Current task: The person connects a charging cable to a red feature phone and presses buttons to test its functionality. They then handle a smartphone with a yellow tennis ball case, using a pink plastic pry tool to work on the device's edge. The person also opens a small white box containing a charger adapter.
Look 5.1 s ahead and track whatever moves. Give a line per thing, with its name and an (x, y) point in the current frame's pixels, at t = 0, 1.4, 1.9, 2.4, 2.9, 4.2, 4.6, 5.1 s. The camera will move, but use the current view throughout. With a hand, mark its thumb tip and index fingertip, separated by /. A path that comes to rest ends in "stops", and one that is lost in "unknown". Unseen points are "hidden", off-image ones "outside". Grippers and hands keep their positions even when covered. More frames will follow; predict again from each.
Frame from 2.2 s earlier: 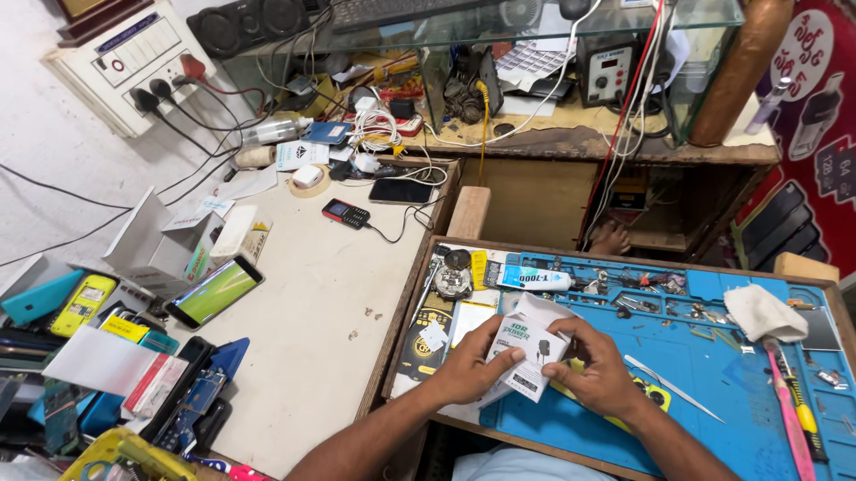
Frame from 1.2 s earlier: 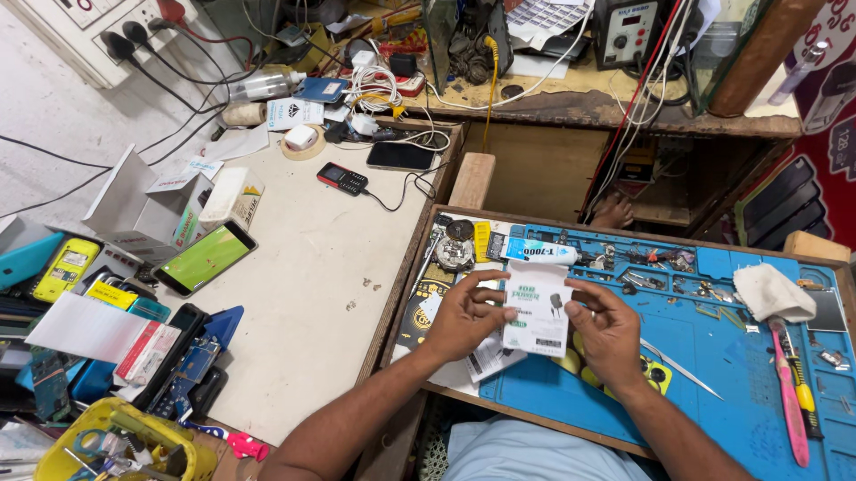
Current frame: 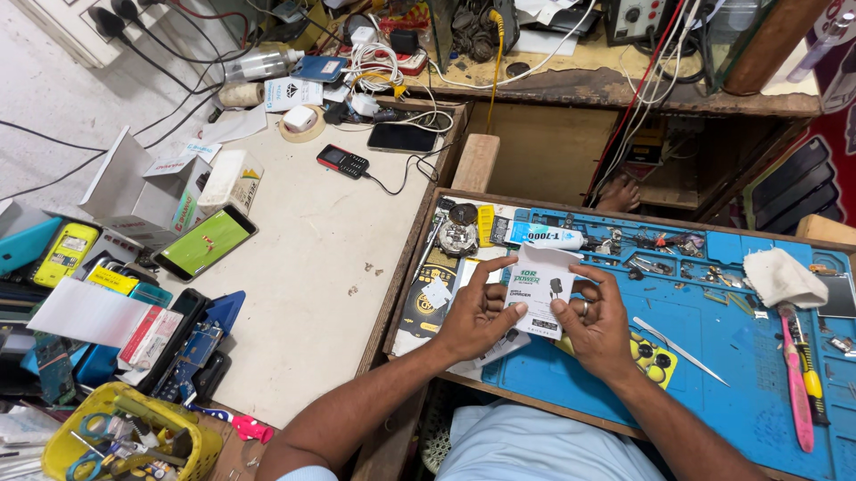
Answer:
white charger box: (540, 293) (525, 285) (526, 280) (530, 282) (526, 281) (529, 284) stops
left hand: (521, 308)/(513, 257) (505, 310)/(487, 250) (510, 315)/(486, 248) (517, 330)/(489, 253) (513, 329)/(485, 251) (507, 327)/(488, 257) (510, 326)/(490, 261) (509, 336)/(496, 272)
right hand: (558, 305)/(574, 270) (543, 328)/(572, 269) (550, 322)/(565, 277) (553, 317)/(566, 280) (549, 321)/(566, 282) (551, 323)/(571, 288) stops

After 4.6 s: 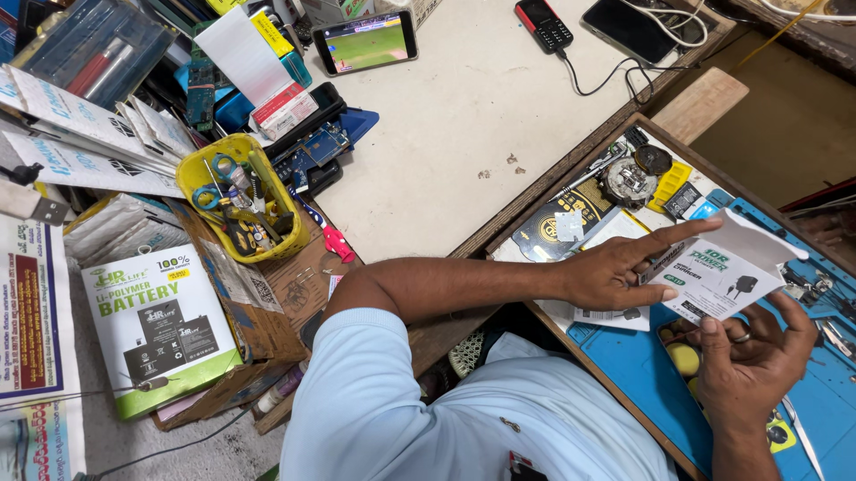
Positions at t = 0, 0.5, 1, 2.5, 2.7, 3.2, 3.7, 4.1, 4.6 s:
white charger box: (724, 269) (713, 270) (713, 273) (721, 287) (722, 287) (717, 292) (717, 292) (716, 290) (717, 279)
left hand: (670, 298)/(711, 221) (663, 307)/(702, 236) (667, 302)/(705, 242) (673, 314)/(718, 235) (672, 313)/(718, 237) (672, 310)/(714, 250) (668, 323)/(715, 242) (663, 328)/(718, 241) (667, 326)/(715, 230)
right hand: (709, 318)/(767, 300) (708, 319)/(766, 300) (701, 325)/(787, 302) (726, 327)/(777, 317) (724, 327)/(774, 316) (719, 327)/(774, 315) (721, 328)/(777, 315) (721, 327)/(773, 317) (689, 325)/(777, 295)

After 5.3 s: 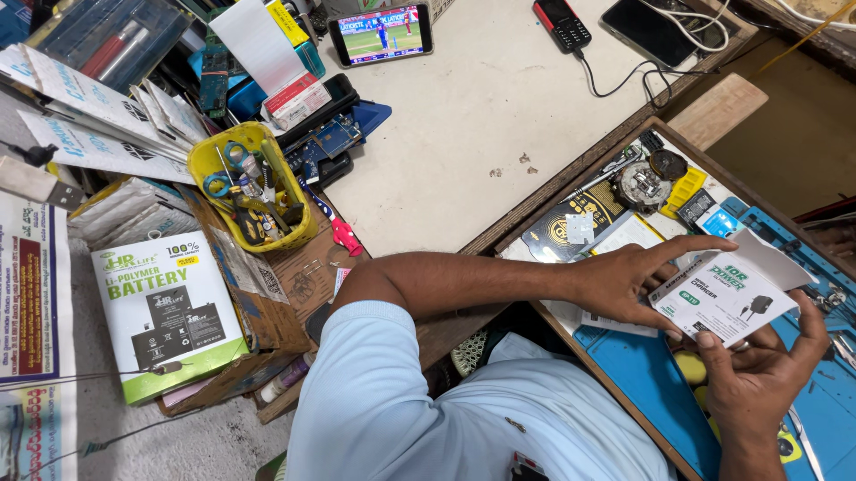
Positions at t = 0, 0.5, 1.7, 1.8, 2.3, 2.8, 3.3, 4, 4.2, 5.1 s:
white charger box: (730, 287) (727, 291) (722, 284) (723, 285) (726, 287) (728, 284) (731, 289) (740, 298) (739, 294) (688, 234)
left hand: (673, 341)/(728, 240) (671, 342)/(728, 241) (677, 326)/(720, 243) (677, 323)/(722, 244) (685, 312)/(720, 244) (673, 330)/(726, 230) (669, 325)/(728, 228) (686, 318)/(740, 238) (685, 315)/(739, 240) (649, 216)/(676, 209)
right hand: (701, 332)/(790, 303) (704, 331)/(789, 302) (694, 330)/(778, 298) (695, 330)/(780, 297) (707, 333)/(786, 299) (689, 335)/(792, 283) (694, 335)/(793, 291) (677, 341)/(784, 302) (678, 335)/(785, 296) (701, 319)/(753, 282)

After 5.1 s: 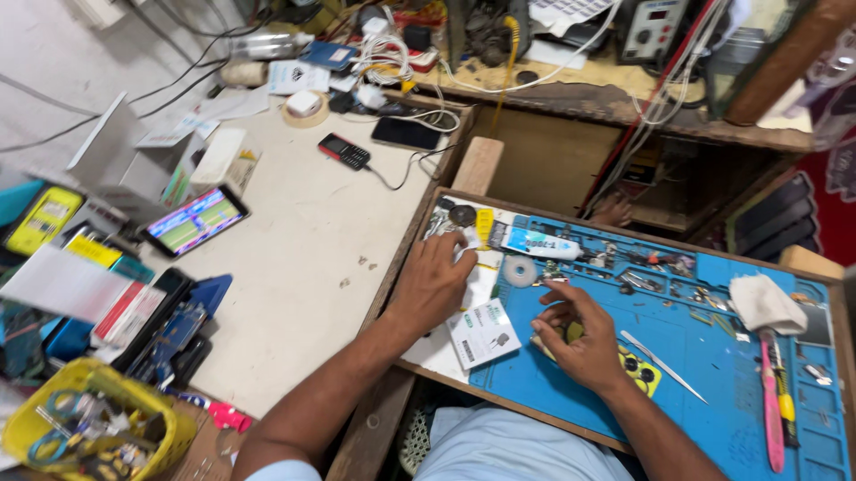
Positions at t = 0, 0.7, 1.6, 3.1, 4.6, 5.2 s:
smartphone with yellow ball-pattern case: (626, 366) (626, 366) (588, 343) (757, 417) (617, 326) (618, 347)
pink toothbrush: (770, 401) (770, 401) (770, 401) hidden (778, 375) (647, 366)
left hand: (457, 272)/(468, 259) (509, 331)/(527, 311) (556, 377)/(561, 347) (627, 362)/(640, 363) (602, 314)/(639, 329) (610, 361)/(608, 340)
right hand: (535, 326)/(545, 282) (559, 333)/(556, 293) (642, 415)/(655, 377) (818, 394)/(789, 388) (767, 408)/(792, 394) (682, 404)/(676, 363)

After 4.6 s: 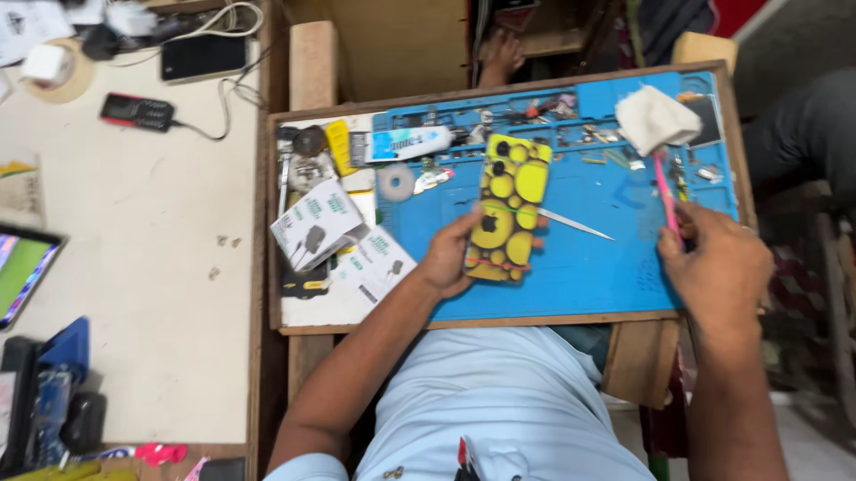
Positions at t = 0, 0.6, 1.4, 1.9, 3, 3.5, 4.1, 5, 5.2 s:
smartphone with yellow ball-pattern case: (508, 208) (515, 226) (523, 234) stops
pink toothbrush: (666, 198) (545, 240) (614, 195) (592, 215) (565, 221) (567, 224) (567, 227) (577, 225) (576, 226)
left hand: (484, 210)/(528, 206) (509, 251)/(504, 226) (520, 278)/(494, 207) (507, 283)/(485, 209) (434, 201)/(424, 184) (432, 183)/(435, 167) (485, 125)/(482, 111) (516, 171)/(520, 160) (523, 163)/(524, 152)
right hand: (660, 233)/(679, 212) (584, 266)/(570, 228) (603, 227)/(614, 193) (605, 232)/(609, 218) (581, 249)/(582, 223) (574, 258)/(577, 226) (572, 260)/(575, 226) (579, 257)/(586, 223) (578, 257)/(585, 223)

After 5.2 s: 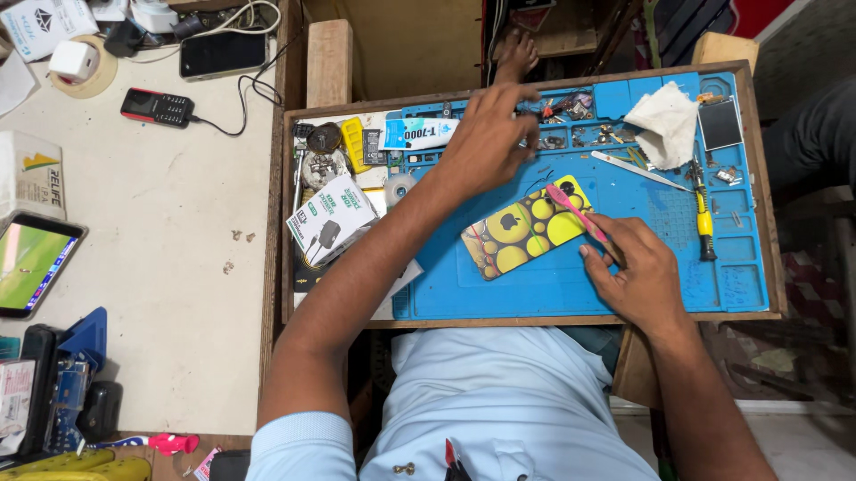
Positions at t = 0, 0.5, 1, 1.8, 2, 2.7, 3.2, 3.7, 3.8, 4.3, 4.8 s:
pink toothbrush: (580, 218) (586, 214) (585, 215) (577, 217) (570, 220) (581, 206) (569, 207) (569, 210) (565, 209) (629, 210) (596, 186)
tiny phone component: hidden hidden hidden hidden (469, 140) (516, 155) (538, 176) (534, 174) (534, 174) (544, 183) (551, 198)
left hand: (528, 157)/(528, 146) (483, 138)/(487, 126) (456, 181)/(452, 169) (457, 180)/(449, 175) (454, 183)/(448, 175) (502, 161)/(515, 155) (528, 176)/(539, 172) (519, 172)/(531, 168) (521, 173)/(533, 169) (530, 183)/(542, 180) (541, 192)/(552, 187)
right hand: (582, 249)/(589, 215) (587, 248)/(595, 216) (589, 244)/(596, 214) (577, 245)/(585, 216) (573, 250)/(581, 220) (596, 237)/(597, 211) (583, 237)/(584, 212) (583, 238)/(582, 213) (581, 237)/(580, 212) (586, 227)/(597, 199) (556, 197)/(566, 184)

